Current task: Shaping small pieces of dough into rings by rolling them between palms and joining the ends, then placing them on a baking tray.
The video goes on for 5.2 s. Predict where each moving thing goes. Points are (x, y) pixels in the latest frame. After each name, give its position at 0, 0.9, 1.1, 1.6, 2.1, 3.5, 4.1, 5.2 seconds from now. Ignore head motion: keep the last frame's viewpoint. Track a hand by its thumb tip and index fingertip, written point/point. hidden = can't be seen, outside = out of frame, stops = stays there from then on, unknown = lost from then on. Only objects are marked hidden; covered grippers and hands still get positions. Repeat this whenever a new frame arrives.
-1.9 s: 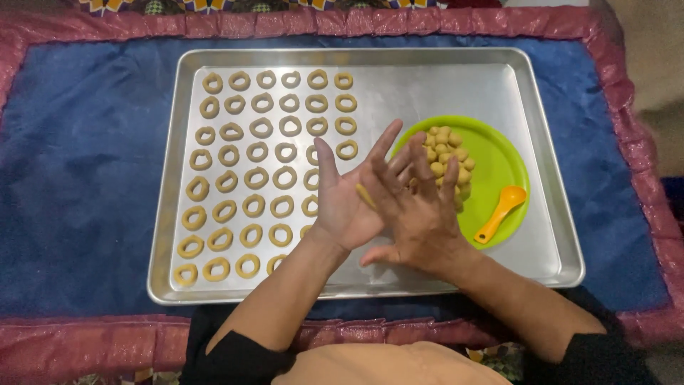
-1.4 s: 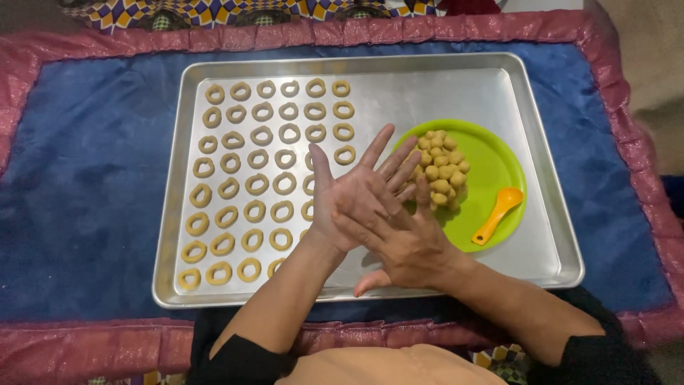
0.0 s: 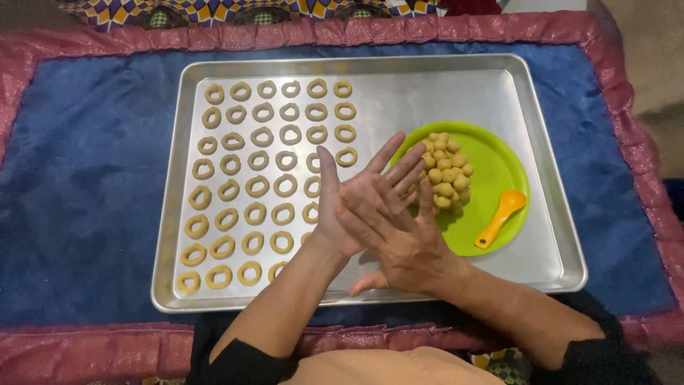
yellow dough piece: hidden (399, 175) (382, 177) (405, 176) (406, 180) (346, 183) stops
left hand: (318, 146)/(401, 135) (400, 175)/(404, 166) (380, 160)/(384, 148) (388, 170)/(382, 157) (397, 185)/(396, 170) (328, 172)/(331, 156) (335, 164)/(340, 151) (368, 167)/(371, 153)
right hand: (343, 285)/(337, 208) (413, 183)/(407, 148) (383, 206)/(387, 159) (430, 168)/(425, 155) (412, 175)/(412, 164) (353, 176)/(355, 171) (407, 194)/(407, 194) (445, 185)/(448, 173)

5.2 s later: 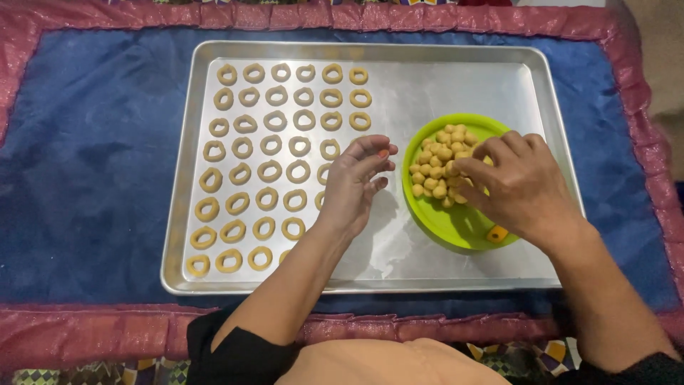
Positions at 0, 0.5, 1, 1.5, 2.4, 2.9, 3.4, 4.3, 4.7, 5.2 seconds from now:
yellow dough piece: hidden hidden (367, 182) (366, 187) (369, 184) (365, 188) (361, 193) (381, 200) (367, 192) hidden
left hand: (383, 156)/(386, 142) (384, 152)/(391, 137) (295, 143)/(375, 104) (304, 141)/(383, 111) (311, 139)/(393, 114) (312, 140)/(397, 118) (310, 141)/(396, 118) (318, 136)/(406, 118) (316, 137)/(397, 119) (316, 135)/(398, 118)
right hand: (460, 178)/(465, 166) (457, 177)/(463, 176) (353, 244)/(368, 154) (351, 247)/(363, 170) (355, 244)/(369, 166) (350, 256)/(361, 176) (356, 264)/(362, 178) (369, 237)/(392, 147) (355, 251)/(365, 170) (346, 295)/(338, 215)

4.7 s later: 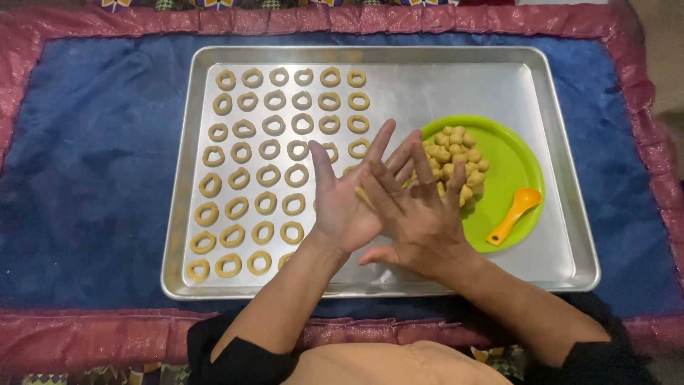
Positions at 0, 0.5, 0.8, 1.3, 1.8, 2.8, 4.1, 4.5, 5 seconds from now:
yellow dough piece: (363, 196) hidden hidden hidden (368, 203) (358, 194) (393, 202) (408, 165) (406, 172)
left hand: (312, 142)/(392, 123) (312, 140)/(393, 122) (313, 145)/(396, 125) (307, 143)/(393, 122) (315, 142)/(400, 126) (309, 143)/(395, 121) (387, 145)/(446, 147) (405, 170)/(409, 162) (390, 161)/(384, 150)
right hand: (352, 256)/(361, 174) (344, 299)/(335, 219) (348, 278)/(347, 199) (351, 263)/(356, 182) (357, 267)/(358, 178) (352, 265)/(355, 176) (392, 192)/(394, 179) (396, 194)/(407, 153) (432, 170)/(431, 155)

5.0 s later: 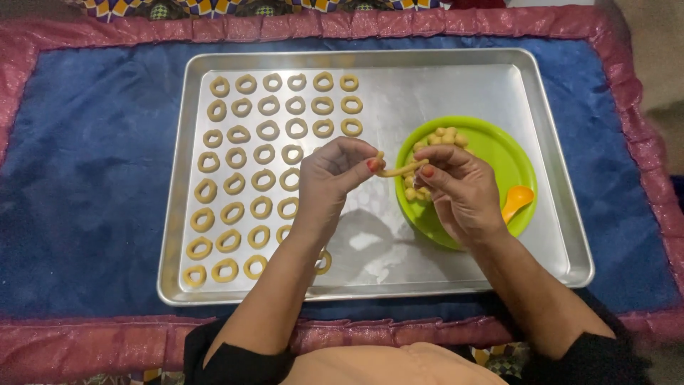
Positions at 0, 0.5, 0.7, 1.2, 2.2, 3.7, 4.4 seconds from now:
yellow dough piece: (398, 171) (395, 181) (393, 180) (356, 196) (346, 198) hidden hidden
left hand: (381, 161)/(375, 150) (393, 179)/(390, 169) (386, 179)/(387, 168) (346, 199)/(349, 181) (340, 178)/(337, 161) (306, 147)/(382, 117) (308, 148)/(384, 124)
right hand: (423, 169)/(422, 154) (405, 175)/(404, 163) (396, 180)/(397, 165) (358, 193)/(361, 187) (433, 165)/(432, 158) (358, 247)/(368, 175) (343, 278)/(347, 200)

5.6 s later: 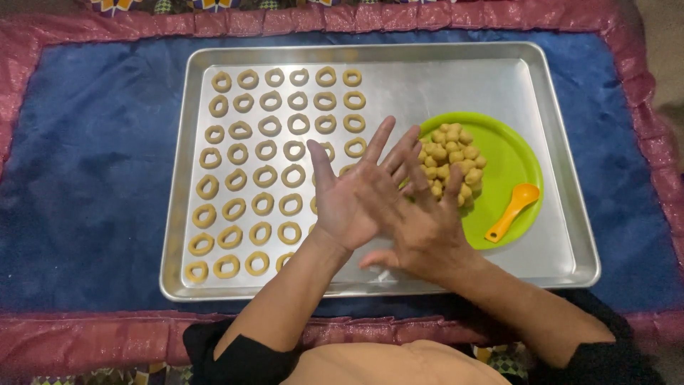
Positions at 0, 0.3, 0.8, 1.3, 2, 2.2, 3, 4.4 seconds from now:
yellow dough piece: hidden (361, 189) (359, 192) (363, 189) (379, 200) (384, 203) hidden hidden
left hand: (310, 140)/(393, 118) (312, 141)/(393, 120) (314, 139)/(404, 122) (314, 138)/(395, 120) (314, 141)/(395, 123) (319, 142)/(414, 128) (318, 144)/(410, 128) (319, 143)/(402, 128)
right hand: (355, 257)/(360, 183) (350, 248)/(362, 173) (358, 265)/(361, 179) (348, 250)/(360, 168) (348, 270)/(346, 191) (371, 251)/(379, 156) (356, 275)/(352, 188) (347, 281)/(341, 202)

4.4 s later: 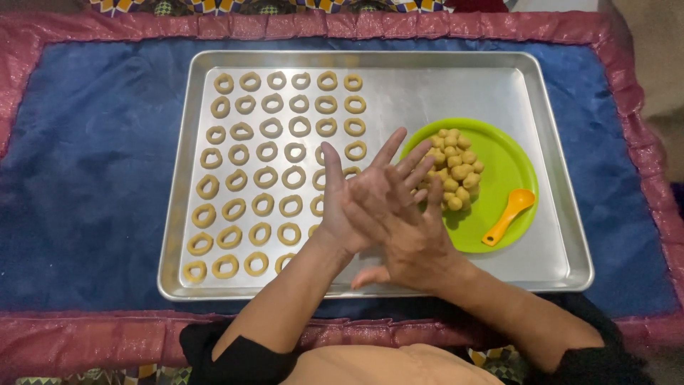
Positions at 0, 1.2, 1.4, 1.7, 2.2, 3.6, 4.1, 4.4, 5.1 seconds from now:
yellow dough piece: hidden hidden (367, 202) (373, 199) (384, 195) (411, 173) (409, 180) (398, 182) (353, 219)
left hand: (322, 143)/(404, 130) (321, 142)/(408, 128) (320, 142)/(410, 130) (325, 140)/(409, 129) (328, 142)/(425, 136) (402, 167)/(397, 153) (402, 178)/(400, 169) (389, 177)/(391, 166) (340, 214)/(343, 207)
right hand: (348, 282)/(343, 202) (352, 273)/(353, 189) (357, 263)/(358, 175) (345, 296)/(342, 213) (378, 241)/(389, 153) (432, 165)/(429, 151) (419, 170)/(418, 161) (397, 174)/(397, 164) (357, 215)/(360, 209)

